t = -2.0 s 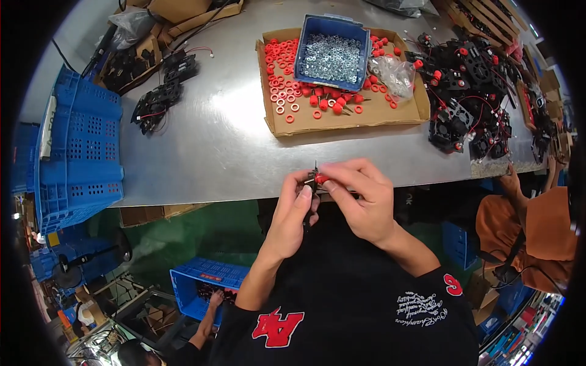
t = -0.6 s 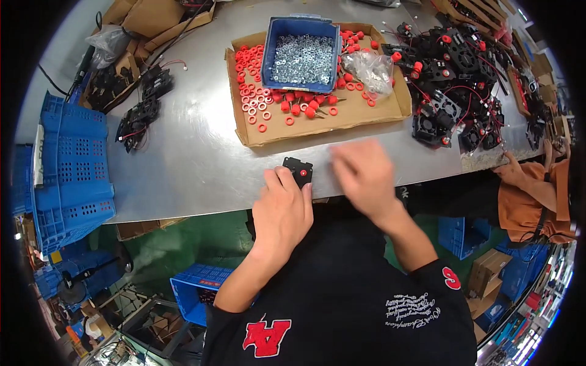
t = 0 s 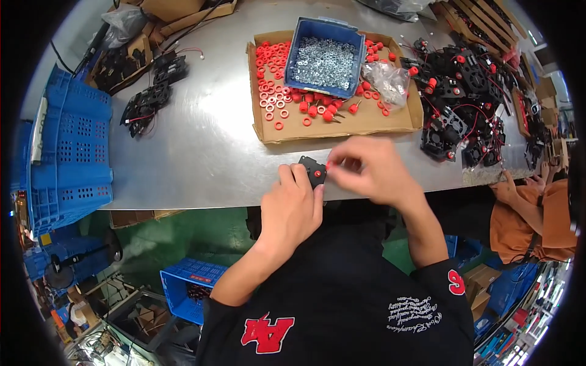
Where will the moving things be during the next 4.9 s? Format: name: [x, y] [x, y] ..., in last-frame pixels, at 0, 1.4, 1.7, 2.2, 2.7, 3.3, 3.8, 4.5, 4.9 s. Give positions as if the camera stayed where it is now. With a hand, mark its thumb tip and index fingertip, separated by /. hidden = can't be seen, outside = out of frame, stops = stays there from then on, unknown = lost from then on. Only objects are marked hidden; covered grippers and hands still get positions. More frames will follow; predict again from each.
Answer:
red binding post: [317, 173] [308, 172] [307, 172] [305, 172] [316, 174] [317, 175] [321, 173] stops
red plastic ring washer: [329, 166] [308, 172] [307, 172] [305, 172] [316, 174] [317, 175] [321, 173] stops
right hand: [339, 165]/[338, 154] [385, 90]/[385, 88] [381, 87]/[384, 88] [381, 87]/[382, 81] [326, 176]/[324, 170] [325, 180]/[324, 174] [331, 175]/[328, 167] [329, 66]/[328, 62] [338, 68]/[341, 60]

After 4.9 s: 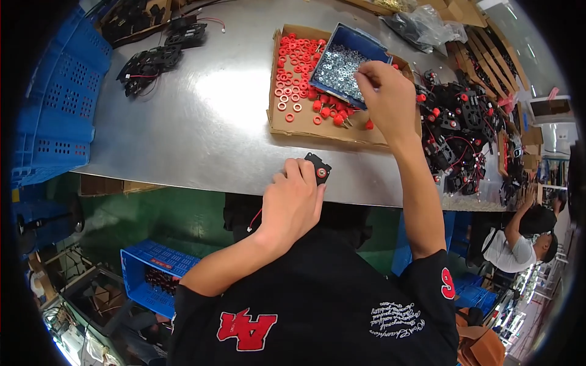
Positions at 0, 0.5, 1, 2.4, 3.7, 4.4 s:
small metal nut: [357, 72] hidden hidden [325, 171] [323, 172] [320, 171]
right hand: [359, 77]/[364, 71] [329, 177]/[327, 169] [331, 175]/[328, 169] [330, 171]/[331, 166] [337, 173]/[333, 165] [333, 193]/[324, 180]

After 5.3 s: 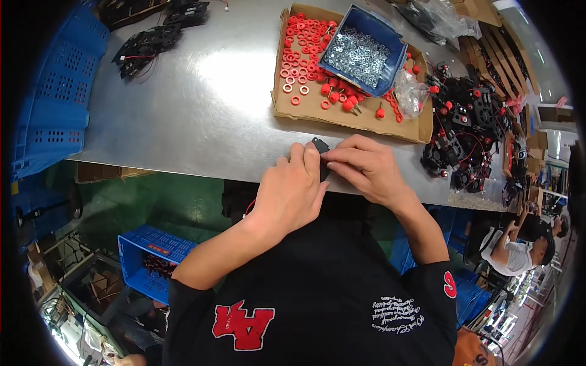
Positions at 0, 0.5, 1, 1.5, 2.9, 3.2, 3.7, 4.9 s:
black fan plate assembly with wire: [320, 154] [320, 154] [322, 156] [324, 157] [430, 145] [463, 136] stops
black fan plate assembly with wire: hidden hidden hidden hidden hidden hidden [140, 75] [338, 152]
red binding post: hidden hidden hidden [329, 160] [446, 140] hidden hidden hidden
left hand: [323, 183]/[308, 147] [322, 183]/[308, 148] [323, 184]/[310, 146] [324, 183]/[310, 148] [327, 204]/[321, 168] [264, 137]/[254, 118] [157, 60]/[135, 46] [284, 143]/[284, 126]
right hand: [337, 167]/[330, 154] [342, 172]/[335, 157] [339, 173]/[343, 162] [343, 177]/[348, 168] [439, 146]/[448, 126] [467, 145]/[481, 147] [406, 181]/[421, 171] [365, 162]/[358, 160]

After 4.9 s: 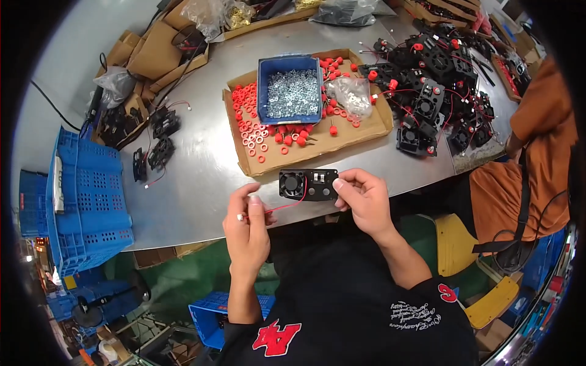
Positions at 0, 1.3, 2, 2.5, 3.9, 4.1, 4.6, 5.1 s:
black fan plate assembly with wire: [309, 185] [301, 232] [268, 246] [264, 250] [289, 244] [290, 237] [294, 225] [305, 208]
red binding post: hidden hidden [271, 221] [267, 223] [297, 218] [299, 212] [304, 216] [310, 204]
left hand: [259, 199]/[258, 185] [279, 214]/[311, 208] [262, 222]/[278, 222] [258, 222]/[273, 222] [286, 220]/[302, 221] [281, 217]/[300, 215] [307, 229]/[302, 206] [307, 214]/[300, 203]
right hand: [338, 182]/[335, 182] [327, 158]/[324, 150] [271, 140]/[272, 136] [284, 141]/[285, 139] [301, 222]/[291, 213] [306, 216]/[295, 204] [309, 220]/[305, 206] [322, 209]/[320, 200]

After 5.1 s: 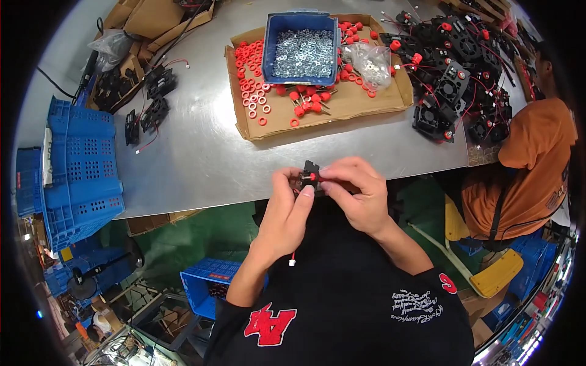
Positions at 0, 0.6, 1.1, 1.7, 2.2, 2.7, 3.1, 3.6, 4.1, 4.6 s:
black fan plate assembly with wire: [308, 180] [316, 164] [320, 166] [319, 165] [320, 163] [321, 164] [322, 165] [326, 165] [324, 165] [330, 164]
red binding post: [313, 177] [321, 166] [327, 167] [327, 166] [328, 167] [330, 168] [331, 169] [332, 169] [331, 168] [335, 167]
left hand: [310, 187]/[302, 174] [324, 176]/[306, 167] [323, 176]/[304, 158] [325, 176]/[308, 155] [326, 178]/[311, 158] [327, 180]/[311, 159] [328, 182]/[311, 155] [328, 181]/[310, 157] [328, 179]/[308, 171] [330, 179]/[310, 169]
right hand: [327, 183]/[325, 172] [336, 173]/[337, 144] [379, 74]/[381, 73] [372, 72]/[375, 71] [339, 172]/[335, 166] [339, 172]/[336, 163] [340, 172]/[336, 166] [346, 163]/[341, 153] [320, 60]/[321, 63] [351, 123]/[349, 113]

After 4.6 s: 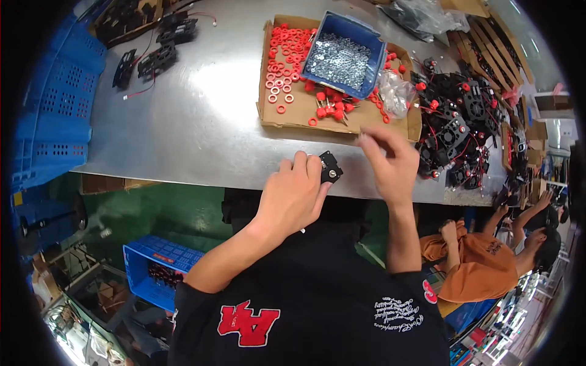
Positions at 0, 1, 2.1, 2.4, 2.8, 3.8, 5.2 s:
black fan plate assembly with wire: [328, 169] [318, 166] [317, 171] [314, 175] [315, 175] [319, 171] [321, 172]
red plastic ring washer: hidden hidden [388, 118] [388, 118] [388, 118] [381, 112] [330, 176]
small metal nut: [361, 134] hidden hidden hidden hidden [366, 163] [366, 163]
small metal washer: [332, 173] hidden hidden hidden [331, 190] stops
left hand: [324, 184]/[307, 169] [320, 184]/[304, 171] [318, 191]/[301, 173] [315, 193]/[300, 173] [320, 190]/[302, 173] stops
right hand: [363, 137]/[363, 128] [333, 179]/[333, 171] [333, 182]/[335, 173] [333, 180]/[334, 170] [341, 165]/[344, 158] [382, 121]/[390, 122] [357, 186]/[363, 178]

